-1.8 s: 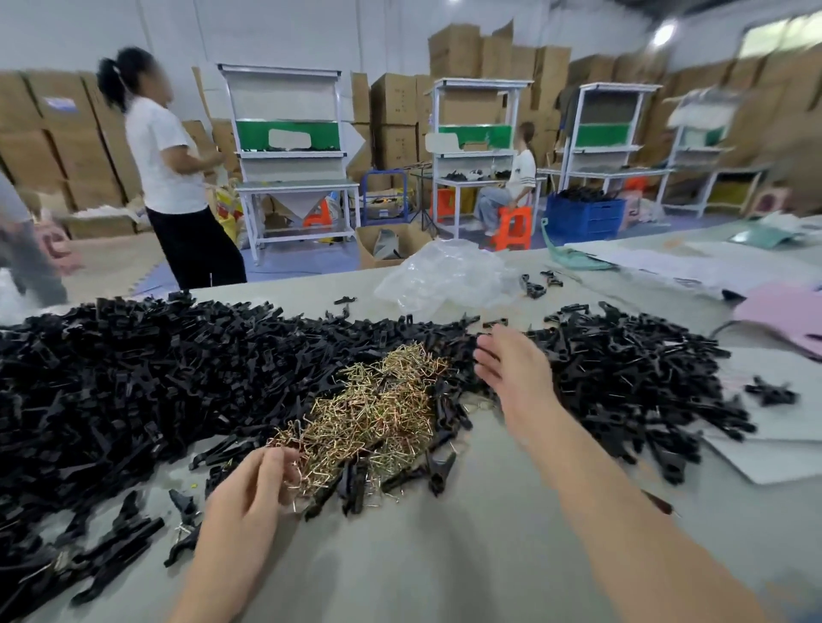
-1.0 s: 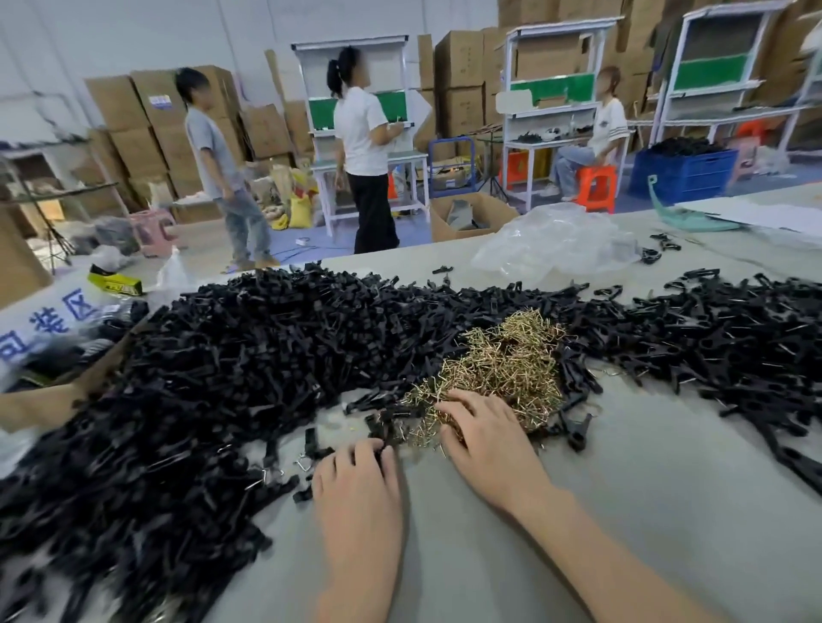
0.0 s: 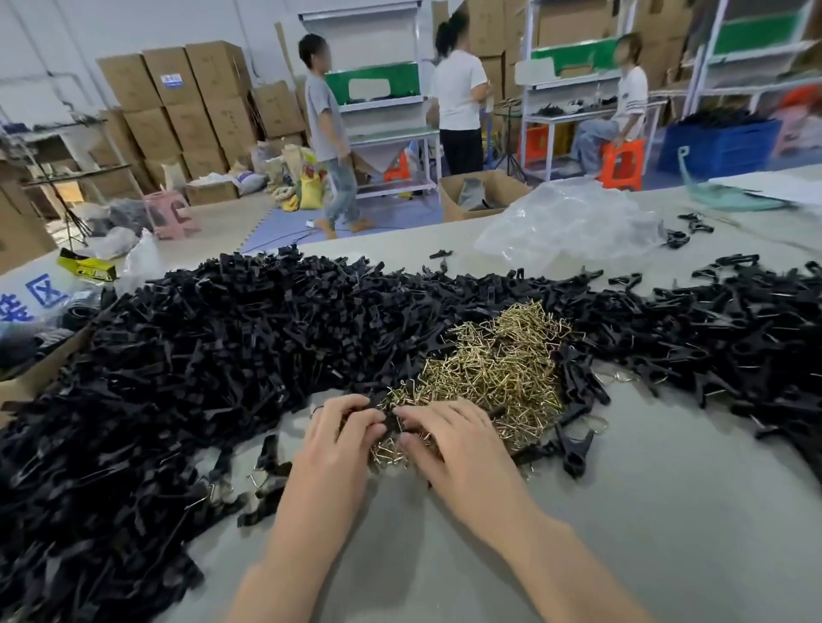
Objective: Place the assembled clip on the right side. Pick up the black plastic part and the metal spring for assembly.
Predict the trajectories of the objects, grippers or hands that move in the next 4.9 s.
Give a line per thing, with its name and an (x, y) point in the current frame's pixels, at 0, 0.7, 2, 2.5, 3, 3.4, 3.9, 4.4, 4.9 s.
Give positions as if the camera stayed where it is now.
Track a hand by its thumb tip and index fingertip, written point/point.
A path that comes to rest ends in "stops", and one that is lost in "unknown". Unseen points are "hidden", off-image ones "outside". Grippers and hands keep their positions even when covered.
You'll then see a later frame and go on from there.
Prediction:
black plastic clip: (389, 421) (377, 416) (401, 409) (401, 409) (400, 409) (396, 408) (400, 419) (443, 380) (440, 380)
left hand: (371, 429)/(370, 421) (352, 412)/(359, 409) (384, 408)/(381, 375) (382, 405)/(385, 373) (381, 405)/(383, 370) (379, 403)/(388, 396) (382, 403)/(404, 405) (407, 453)/(395, 445) (393, 420)/(400, 398)
right hand: (398, 434)/(390, 400) (403, 434)/(397, 404) (412, 410)/(397, 393) (413, 406)/(399, 395) (411, 408)/(398, 399) (405, 416)/(393, 385) (399, 425)/(402, 399) (442, 378)/(459, 368) (440, 379)/(456, 367)

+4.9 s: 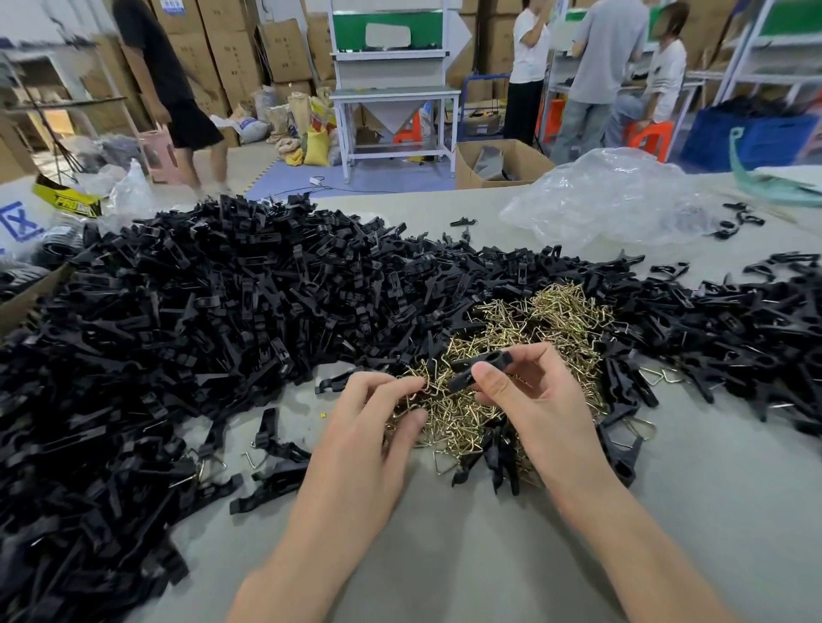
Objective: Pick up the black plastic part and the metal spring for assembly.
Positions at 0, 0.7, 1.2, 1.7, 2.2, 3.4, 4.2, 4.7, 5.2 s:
black plastic clip: (479, 367) (461, 382) (451, 386) (431, 400) (428, 402) (422, 443) (407, 442) (406, 431) outside
left hand: (421, 410)/(428, 383) (406, 400)/(425, 383) (407, 396)/(416, 388) (407, 392)/(416, 393) (404, 392)/(413, 397) (389, 376)/(447, 450) (387, 380)/(422, 457) (386, 375)/(457, 420) (381, 390)/(442, 414)
right hand: (483, 367)/(496, 353) (462, 386)/(474, 366) (448, 397)/(454, 365) (427, 428)/(447, 405) (427, 429)/(449, 407) (407, 472)/(394, 442) (398, 488)/(390, 402) (401, 454)/(391, 415) (802, 225)/(713, 258)

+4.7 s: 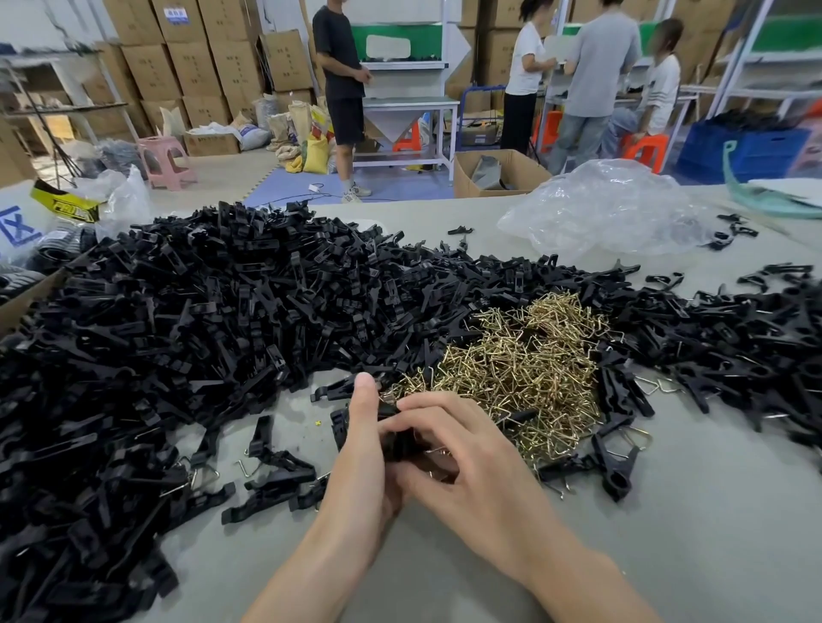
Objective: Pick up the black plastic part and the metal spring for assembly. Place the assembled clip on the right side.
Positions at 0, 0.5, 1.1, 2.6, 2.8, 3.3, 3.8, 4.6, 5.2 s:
black plastic clip: (401, 439) outside hidden hidden hidden hidden hidden hidden hidden
black plastic clip: hidden hidden hidden (462, 376) (466, 377) (449, 377) (422, 391) (429, 407) (475, 365)
black plastic clip half: hidden hidden hidden (334, 380) (332, 386) (367, 382) (406, 389) hidden hidden
left hand: (381, 383)/(453, 428) (376, 398)/(438, 422) (320, 438)/(315, 428) (341, 396)/(330, 368) (343, 388)/(339, 375) (375, 382)/(391, 364) (397, 401)/(402, 369) (398, 399)/(419, 379) (421, 430)/(425, 428)
right hand: (395, 463)/(386, 424) (793, 237)/(707, 269) (441, 408)/(421, 381) (468, 371)/(456, 343) (471, 364)/(455, 346) (446, 387)/(436, 352) (423, 408)/(421, 356) (425, 407)/(420, 377) (484, 364)/(487, 344)

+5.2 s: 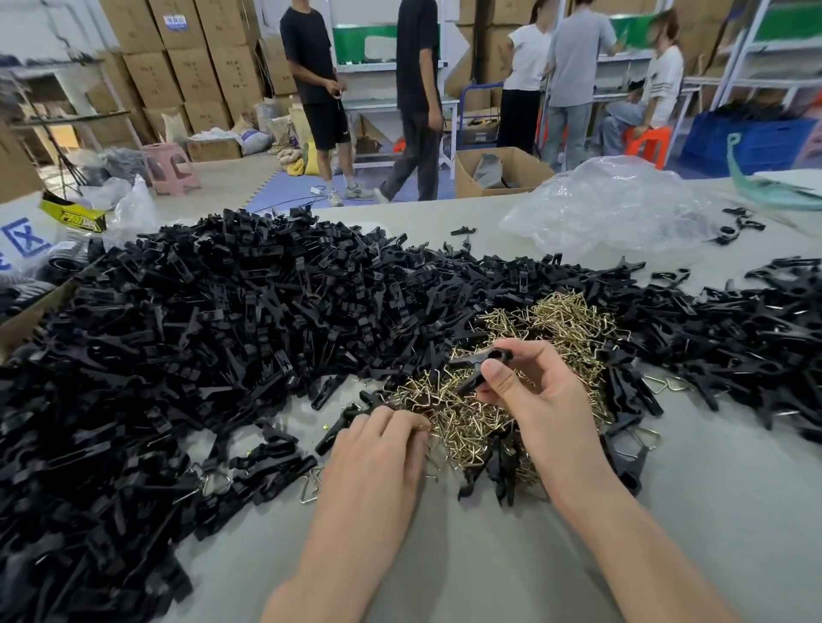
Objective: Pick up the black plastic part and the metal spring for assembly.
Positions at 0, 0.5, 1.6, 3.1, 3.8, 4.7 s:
black plastic clip: (480, 367) (464, 377) (427, 401) (393, 443) (397, 446) hidden
gold metal spring: (428, 432) (425, 403) (408, 404) hidden hidden hidden
left hand: (428, 432)/(432, 431) (405, 409)/(426, 395) (396, 396)/(411, 393) (364, 380)/(422, 386) (371, 374)/(423, 378) (370, 408)/(377, 391)
right hand: (490, 367)/(492, 346) (471, 378)/(473, 356) (421, 422)/(447, 399) (387, 471)/(378, 416) (399, 459)/(390, 424) (510, 373)/(497, 347)

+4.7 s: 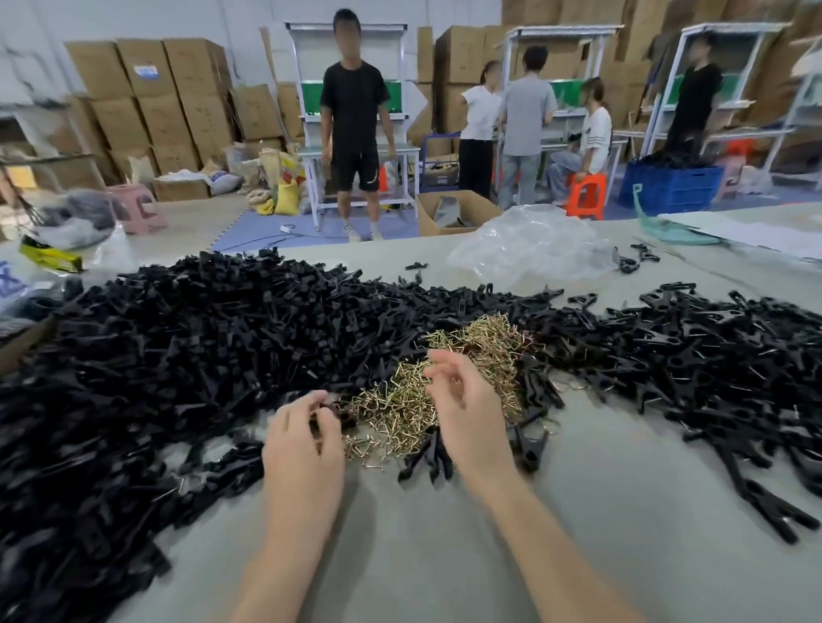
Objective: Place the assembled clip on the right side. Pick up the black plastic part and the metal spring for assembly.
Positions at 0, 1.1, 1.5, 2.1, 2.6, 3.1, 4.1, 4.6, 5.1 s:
black plastic clip half: hidden (297, 360) (313, 387) (337, 400) (345, 397) (338, 394) (404, 469) (379, 472) (350, 484)
black plastic clip: hidden hidden hidden hidden (387, 372) (387, 384) (376, 386) (405, 367) (405, 369)
left hand: (323, 410)/(329, 397) (308, 357)/(301, 365) (326, 389)/(319, 382) (345, 411)/(341, 388) (350, 410)/(340, 360) (352, 403)/(356, 377) (361, 412)/(371, 397) (407, 479)/(395, 473) (369, 495)/(366, 479)
right hand: (434, 375)/(422, 355) (400, 400)/(376, 397) (393, 393)/(379, 366) (351, 408)/(346, 376) (381, 385)/(372, 369) (375, 389)/(376, 357) (372, 411)/(369, 367) (393, 389)/(402, 345) (389, 388)/(401, 349)

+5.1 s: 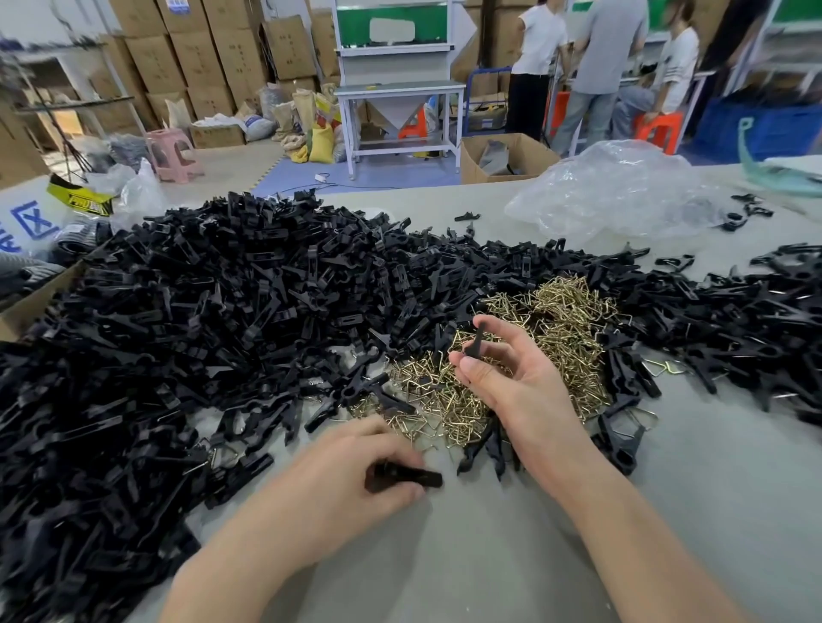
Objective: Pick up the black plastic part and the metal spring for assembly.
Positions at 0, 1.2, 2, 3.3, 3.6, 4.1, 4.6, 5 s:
black plastic clip half: (406, 475) (428, 369) hidden hidden hidden hidden hidden hidden
black plastic clip: (475, 343) (438, 367) (487, 325) (465, 340) (463, 340) (455, 358) (424, 387) (423, 390)
gold metal spring: hidden hidden hidden (427, 386) (419, 381) (392, 367) (401, 377) (401, 384)
left hand: (429, 491)/(423, 469) (413, 389)/(426, 372) (448, 423)/(448, 408) (418, 384)/(421, 393) (425, 393)/(436, 373) (380, 361)/(393, 358) (386, 374)/(393, 370) (384, 376)/(393, 377)
right hand: (455, 366)/(470, 318) (427, 385)/(440, 345) (466, 348)/(469, 317) (452, 360)/(443, 329) (454, 364)/(438, 335) (439, 375)/(443, 332) (418, 407)/(420, 371) (417, 408)/(416, 374)

